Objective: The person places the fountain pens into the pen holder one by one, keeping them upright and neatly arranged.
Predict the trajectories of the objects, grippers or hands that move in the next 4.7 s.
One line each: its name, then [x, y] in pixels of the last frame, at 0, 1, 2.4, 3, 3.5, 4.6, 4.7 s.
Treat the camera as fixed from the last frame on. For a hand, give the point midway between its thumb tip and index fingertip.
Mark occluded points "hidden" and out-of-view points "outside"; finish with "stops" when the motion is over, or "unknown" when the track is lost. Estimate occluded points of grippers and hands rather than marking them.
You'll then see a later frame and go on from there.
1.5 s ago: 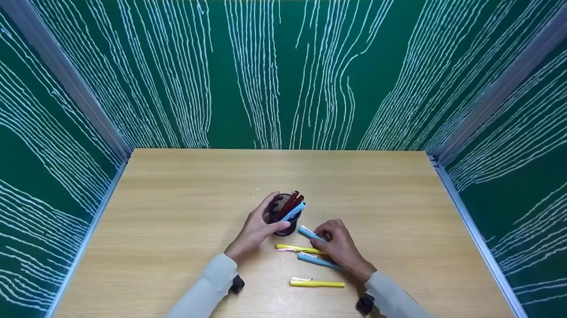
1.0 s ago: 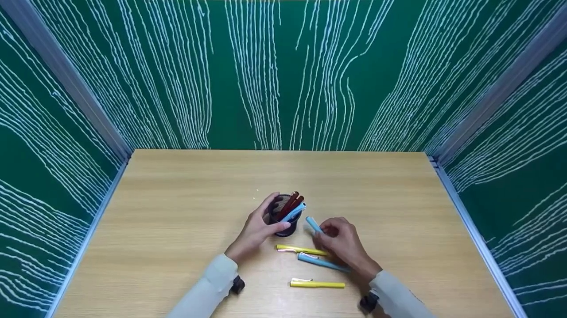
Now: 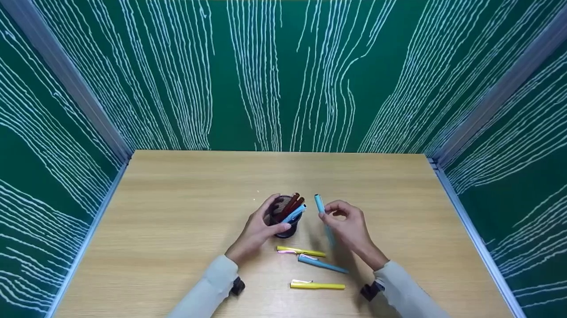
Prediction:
light blue fountain pen: [325, 220] [316, 208] [304, 206] [301, 214] [298, 217] [291, 220] [291, 220]
right hand: [333, 212] [328, 200] [320, 202] [319, 212] [316, 215] stops

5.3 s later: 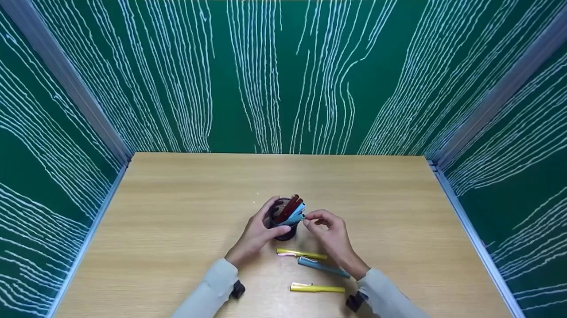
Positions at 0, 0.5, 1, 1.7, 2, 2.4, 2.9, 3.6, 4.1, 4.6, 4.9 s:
light blue fountain pen: [322, 267] [322, 267] [322, 267] [322, 267] [321, 267] [321, 266] [322, 266] [326, 259] [328, 251] [328, 245] [325, 240]
right hand: [315, 218] [317, 227] [320, 239] [318, 253] [321, 262] [322, 264] [323, 265] [328, 256] [333, 246] [334, 237] [332, 232]

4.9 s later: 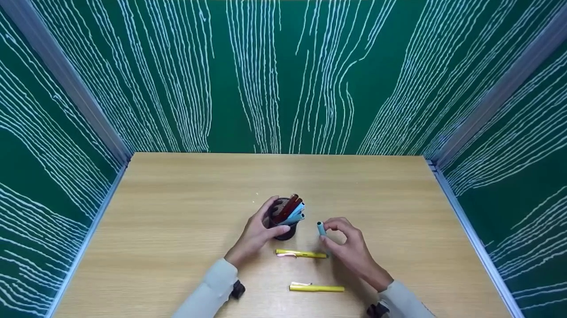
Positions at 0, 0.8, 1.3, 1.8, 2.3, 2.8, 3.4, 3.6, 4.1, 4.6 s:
light blue fountain pen: [324, 239] [306, 226] [301, 216] [300, 212] [296, 219] [288, 222] stops
right hand: [331, 232] [317, 220] [316, 209] [317, 206] [314, 215] [314, 217] [317, 224] [315, 231] [311, 245] [307, 250]

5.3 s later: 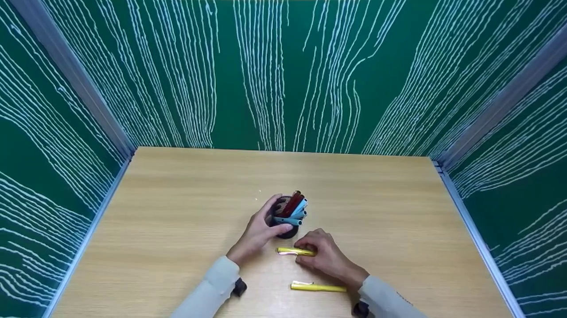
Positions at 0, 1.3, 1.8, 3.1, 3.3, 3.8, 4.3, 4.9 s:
yellow fountain pen: [302, 252] [304, 252] [317, 249] [332, 209] [331, 203] [325, 192] [318, 191] [309, 197]
right hand: [306, 251] [309, 253] [323, 247] [341, 206] [341, 201] [337, 189] [331, 188] [323, 195]

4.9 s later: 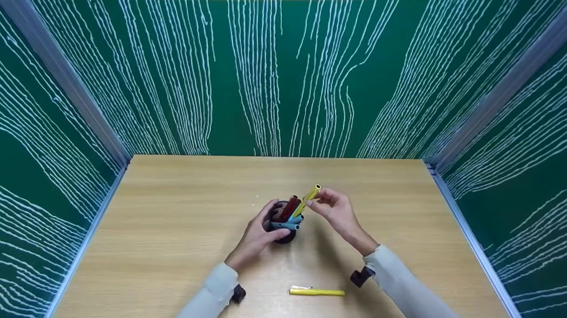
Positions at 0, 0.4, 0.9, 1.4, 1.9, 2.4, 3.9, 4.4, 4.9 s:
yellow fountain pen: [306, 201] [302, 210] [299, 212] [299, 213] [285, 219] stops
right hand: [319, 198] [317, 206] [313, 210] [314, 209] [314, 208] [322, 221] [313, 274] [310, 287] [312, 289]

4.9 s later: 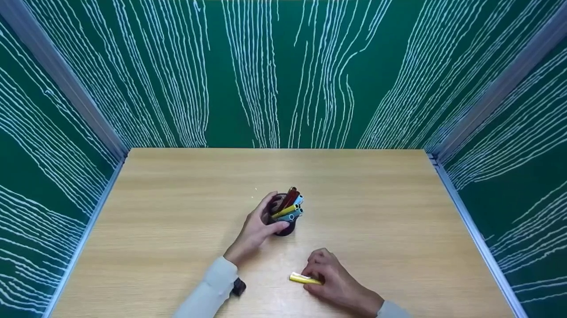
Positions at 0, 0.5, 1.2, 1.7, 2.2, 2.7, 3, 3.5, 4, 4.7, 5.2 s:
yellow fountain pen: [315, 282] [315, 276] [320, 253] [328, 237] [328, 222] [324, 209] [320, 203] [317, 189] [308, 182] [297, 194] [297, 200]
right hand: [312, 281] [312, 275] [323, 247] [334, 229] [336, 214] [334, 201] [333, 195] [330, 181] [323, 174] [312, 187] [312, 197]

